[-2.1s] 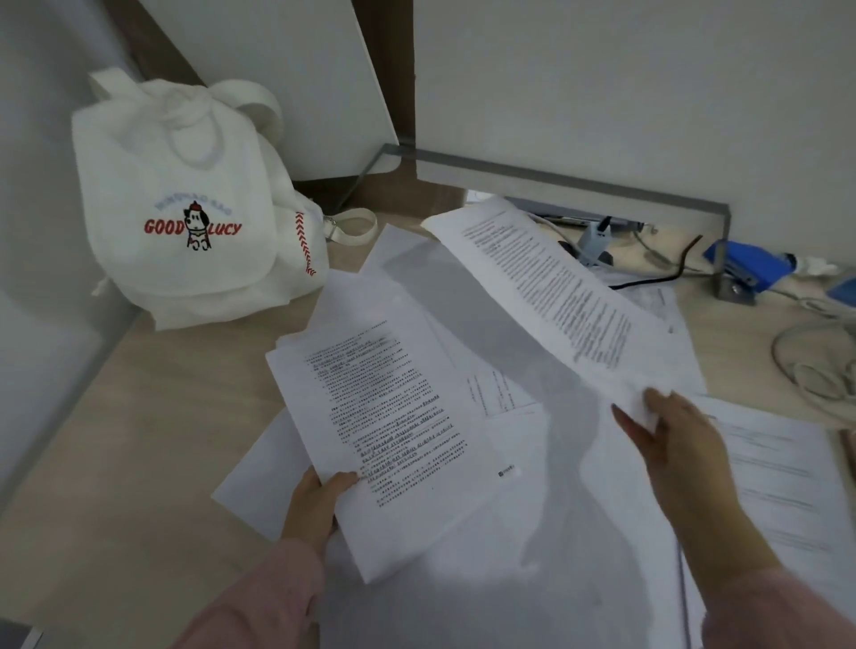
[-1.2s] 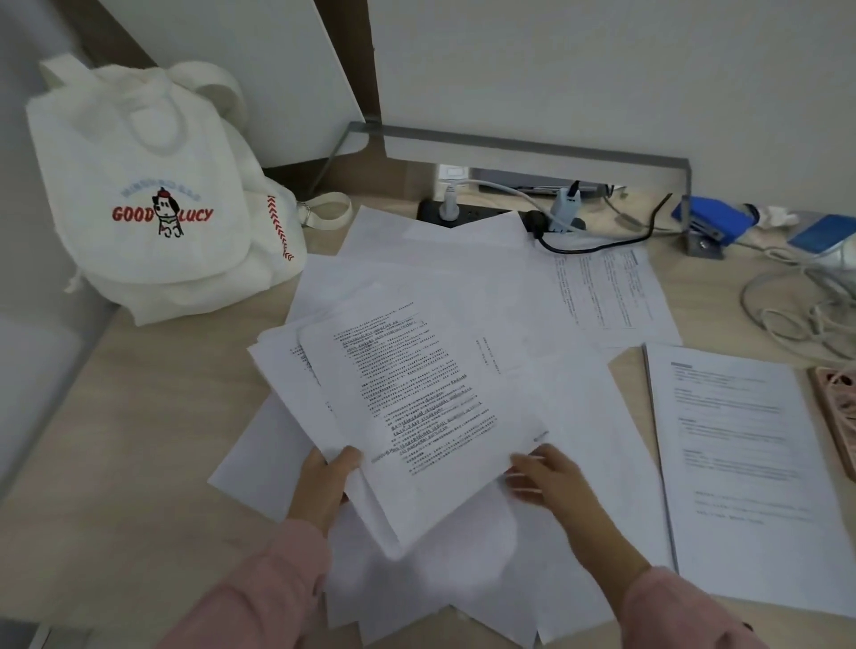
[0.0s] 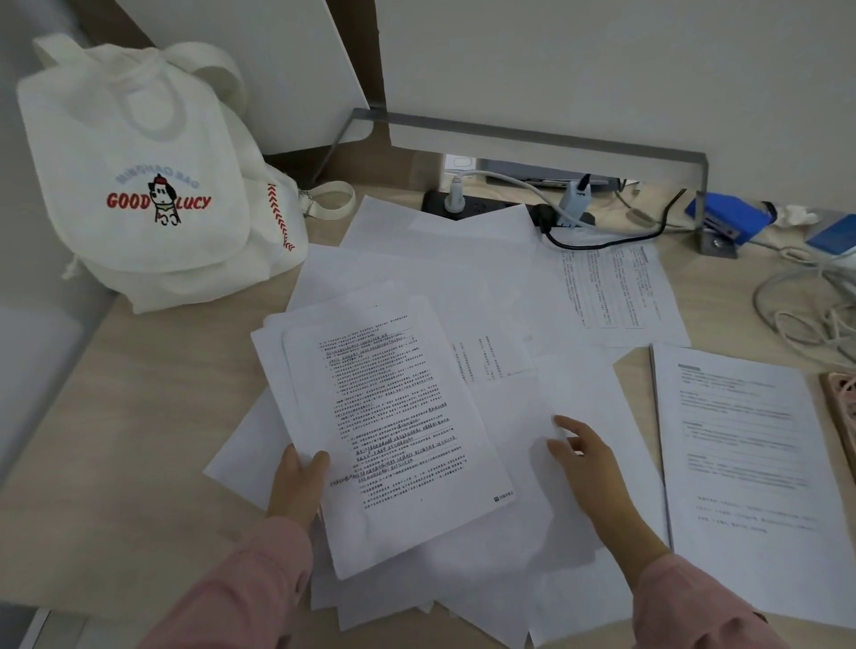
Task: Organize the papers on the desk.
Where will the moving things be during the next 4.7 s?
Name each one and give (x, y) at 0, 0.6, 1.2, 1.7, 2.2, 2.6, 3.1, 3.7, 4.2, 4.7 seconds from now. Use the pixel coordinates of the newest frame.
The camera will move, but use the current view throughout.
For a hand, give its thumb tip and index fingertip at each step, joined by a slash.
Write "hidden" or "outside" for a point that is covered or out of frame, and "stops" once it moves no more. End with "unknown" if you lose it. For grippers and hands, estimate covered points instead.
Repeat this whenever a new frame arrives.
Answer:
stack of printed papers: (381, 428) (389, 427) (387, 437) (380, 443) (389, 432) (388, 433) (412, 414) (422, 380) (485, 287) (486, 304)
sheet with dense text: (395, 428) (402, 433) (389, 450) (362, 464) (389, 447) (381, 449) hidden hidden hidden hidden
printed sheets with headings: (522, 475) (542, 455) (454, 369) (441, 406) (493, 349) (466, 358) (431, 383) (438, 357) (501, 275) (482, 307)
left hand: (324, 454)/(322, 441) (331, 454)/(331, 441) (339, 447)/(322, 414) (349, 448)/(356, 435) (354, 442)/(366, 437) (368, 430)/(373, 432) (350, 412)/(327, 399) (368, 400)/(370, 361) (375, 346)/(383, 316) (381, 332)/(384, 310)
right hand: (550, 439)/(551, 414) (591, 416)/(589, 428) (504, 418)/(483, 401) (461, 506)/(451, 479) (577, 440)/(566, 416) (529, 453)/(519, 424) (506, 410)/(528, 377) (502, 376)/(535, 353) (567, 322)/(562, 291) (554, 338)/(550, 301)

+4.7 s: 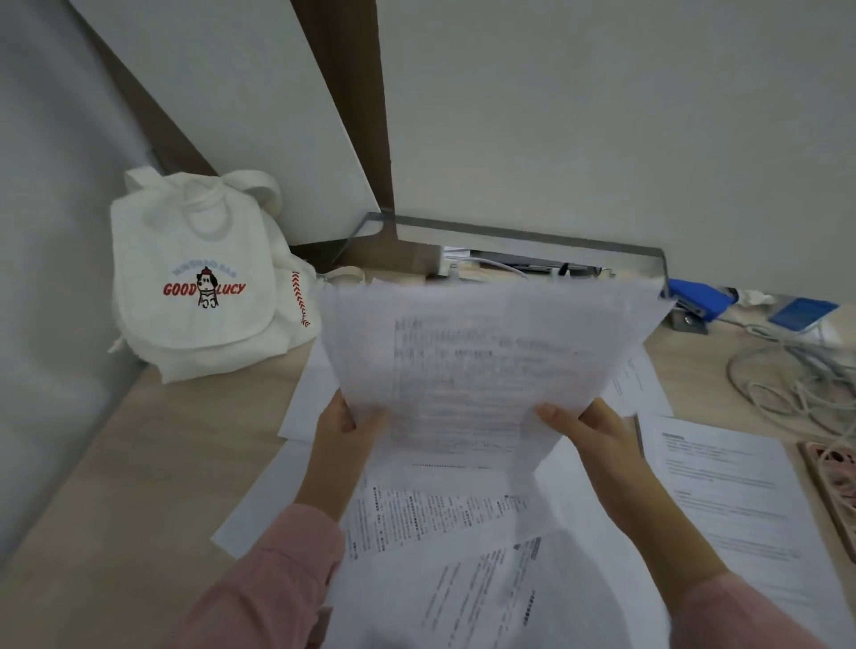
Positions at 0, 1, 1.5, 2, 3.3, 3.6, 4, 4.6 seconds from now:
stack of printed papers: (475, 381) (543, 380) (833, 484) outside (683, 522) stops
printed sheets with headings: (475, 381) (482, 411) (708, 525) (752, 546) hidden hidden hidden hidden
sheaf of printed pages: (435, 515) (435, 515) (435, 515) (435, 515) (436, 446) (385, 489) (335, 502) (354, 506)
left hand: (389, 402)/(392, 382) (421, 427)/(420, 395) (635, 473)/(648, 470) (683, 522)/(684, 504) (350, 492)/(313, 486) (376, 504)/(368, 479) (307, 530)/(307, 515) (317, 535)/(317, 519)
right hand: (538, 408)/(533, 375) (551, 427)/(541, 397) (772, 511)/(764, 511) (801, 540)/(812, 512) (518, 508)/(506, 487) (459, 576)/(447, 559) (507, 548)/(538, 498) (524, 536)/(517, 521)

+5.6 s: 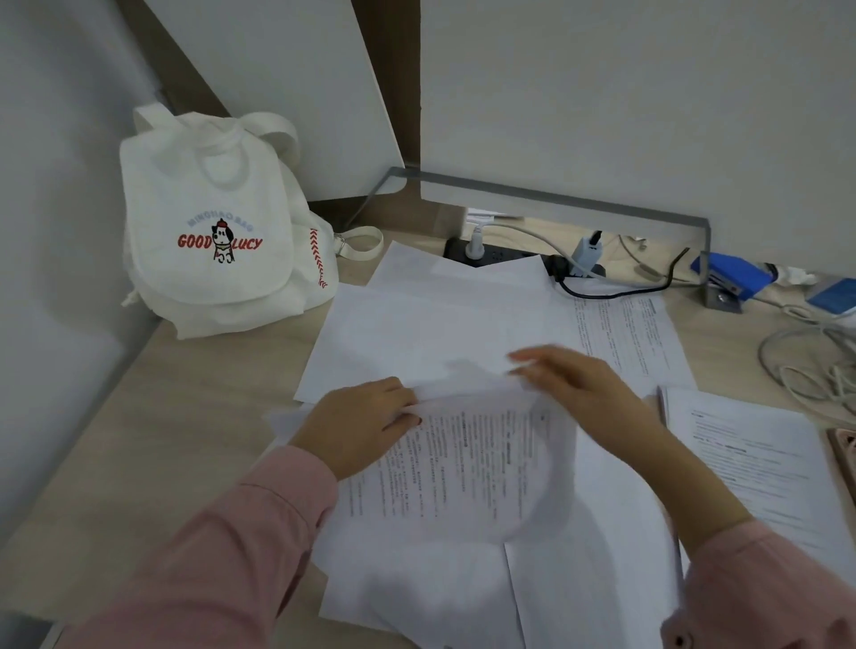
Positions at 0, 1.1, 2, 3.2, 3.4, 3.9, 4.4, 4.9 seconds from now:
sheaf of printed pages: (435, 462) (390, 463) (399, 477) (377, 469) (372, 475) (368, 474) (355, 465) (382, 479)
sheet with short paragraphs: (595, 549) (563, 498) (481, 394) (377, 453) (374, 463) (366, 469) (351, 460) (379, 475)
printed sheet with headings: (421, 335) (421, 335) (421, 335) (421, 335) (421, 335) (421, 335) (396, 342) (381, 265)
left hand: (424, 406)/(414, 403) (316, 444)/(311, 433) (328, 439)/(337, 439) (336, 455)/(322, 432) (322, 459)/(312, 443) (312, 466)/(299, 449) (290, 474)/(287, 460) (321, 465)/(315, 448)
right hand: (528, 368)/(504, 360) (579, 451)/(558, 444) (510, 461)/(502, 449) (478, 489)/(477, 499) (455, 540)/(457, 552) (465, 432)/(467, 380) (508, 374)/(507, 388) (552, 367)/(531, 354)

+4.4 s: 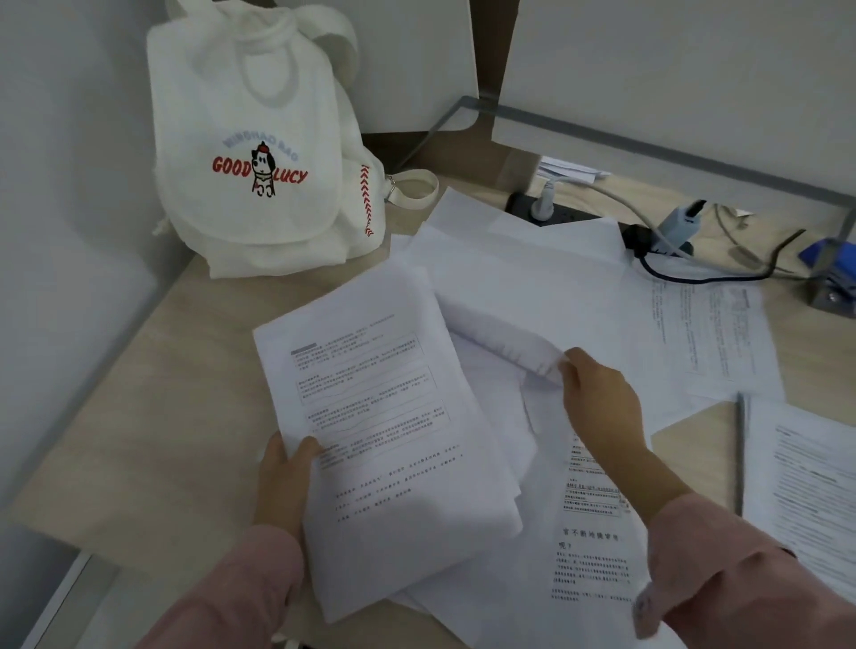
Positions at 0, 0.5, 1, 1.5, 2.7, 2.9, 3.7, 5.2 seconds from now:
sheaf of printed pages: (388, 435) (416, 454) (416, 459) (389, 461) (411, 450) (410, 461) (414, 444) (399, 445)
sheet with short paragraphs: (388, 435) (416, 454) hidden hidden hidden hidden hidden hidden
printed sheet with headings: (488, 328) (535, 239) (431, 455) (389, 463) (411, 459) (409, 485) hidden hidden
sheet with short paragraphs: hidden hidden (509, 405) (509, 405) (486, 355) (439, 378) (418, 437) (399, 444)
left hand: (320, 437)/(317, 421) (353, 432)/(347, 412) (351, 412)/(362, 408) (314, 444)/(308, 426) (363, 442)/(361, 420) (358, 438)/(362, 430) (354, 445)/(357, 424) (332, 461)/(339, 439)
right hand: (572, 360)/(568, 374) (645, 366)/(621, 347) (540, 491)/(528, 466) (526, 474)/(553, 442) (522, 463)/(503, 437) (497, 482)/(477, 467) (551, 390)/(568, 349) (578, 307)/(577, 327)

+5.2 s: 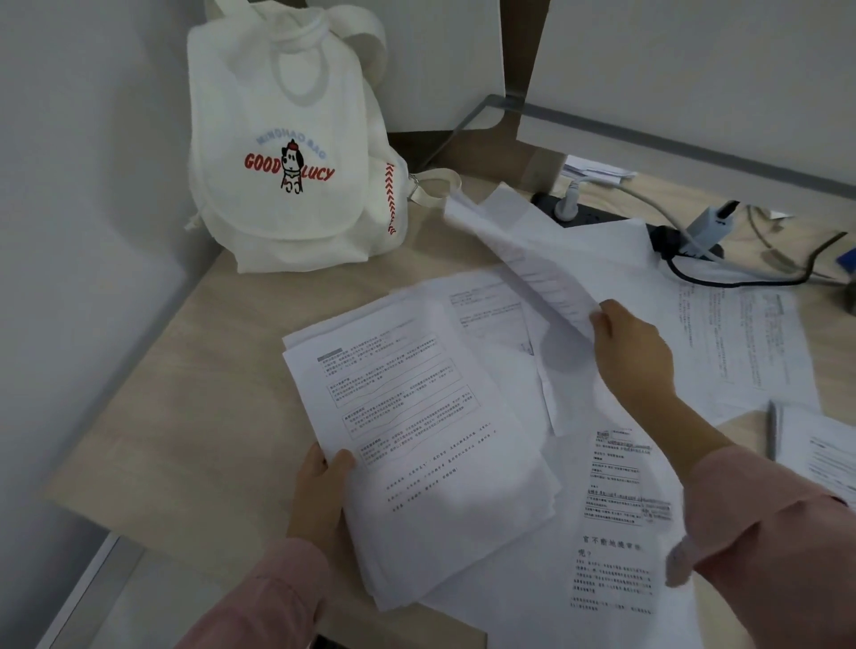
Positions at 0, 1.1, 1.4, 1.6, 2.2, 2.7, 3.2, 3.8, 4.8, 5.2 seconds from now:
sheaf of printed pages: (417, 442) (422, 440) (438, 456) (440, 460) (490, 313) (497, 347) (518, 343) outside outside outside
sheet with short paragraphs: (417, 442) (347, 385) hidden hidden hidden hidden hidden hidden hidden hidden
printed sheets with headings: (528, 268) (484, 427) (439, 463) (436, 480) (503, 400) (609, 412) (735, 373) outside hidden hidden
white printed sheet: hidden hidden hidden hidden (482, 503) (482, 503) (482, 503) (482, 503) (482, 503) (492, 486)
white printed sheet: hidden (598, 330) (598, 330) (598, 330) (598, 330) (598, 330) (598, 330) (598, 330) (598, 330) (624, 324)
left hand: (351, 456)/(358, 434) (369, 431)/(363, 417) (383, 448)/(367, 419) (377, 446)/(368, 407) (385, 376)/(385, 343) (415, 373)/(407, 362) (443, 384)/(453, 349) (796, 501)/(822, 514) (588, 466)/(576, 437) (459, 475)/(401, 444)
right hand: (603, 308)/(602, 328) (573, 451)/(567, 431) (534, 455)/(521, 422) (524, 450)/(523, 411) (570, 369)/(559, 336) (582, 404)/(569, 375) (626, 412)/(604, 386) outside (751, 468)/(757, 435) (668, 404)/(713, 392)

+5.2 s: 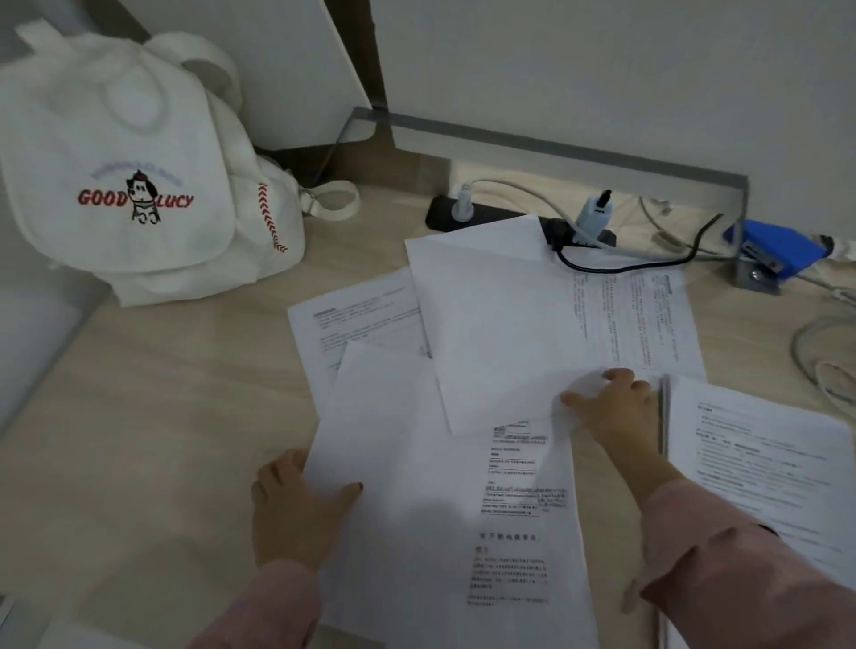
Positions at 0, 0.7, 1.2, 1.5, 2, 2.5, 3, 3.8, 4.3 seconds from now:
white printed sheet: (395, 495) (339, 270) (343, 423) (302, 445) (298, 445) (281, 460) (317, 463) (342, 408) (337, 438)
white printed sheet: (502, 321) (557, 316) (476, 341) (401, 400) (398, 402) (388, 417) (333, 420) (349, 401) (346, 438)
left hand: (359, 488)/(302, 463) (253, 391)/(271, 350) (388, 505)/(390, 470) (302, 464)/(238, 423) (299, 465)/(245, 444) (251, 463)/(253, 445) (251, 464)/(250, 445) (241, 439)/(260, 431) (291, 459)/(298, 445)
right hand: (563, 393)/(607, 376) (710, 330)/(712, 346) (563, 450)/(556, 452) (478, 503)/(473, 499) (520, 500)/(499, 494) (513, 486)/(492, 488) (470, 434)/(438, 438) (457, 458)/(447, 443) (523, 511)/(578, 493)

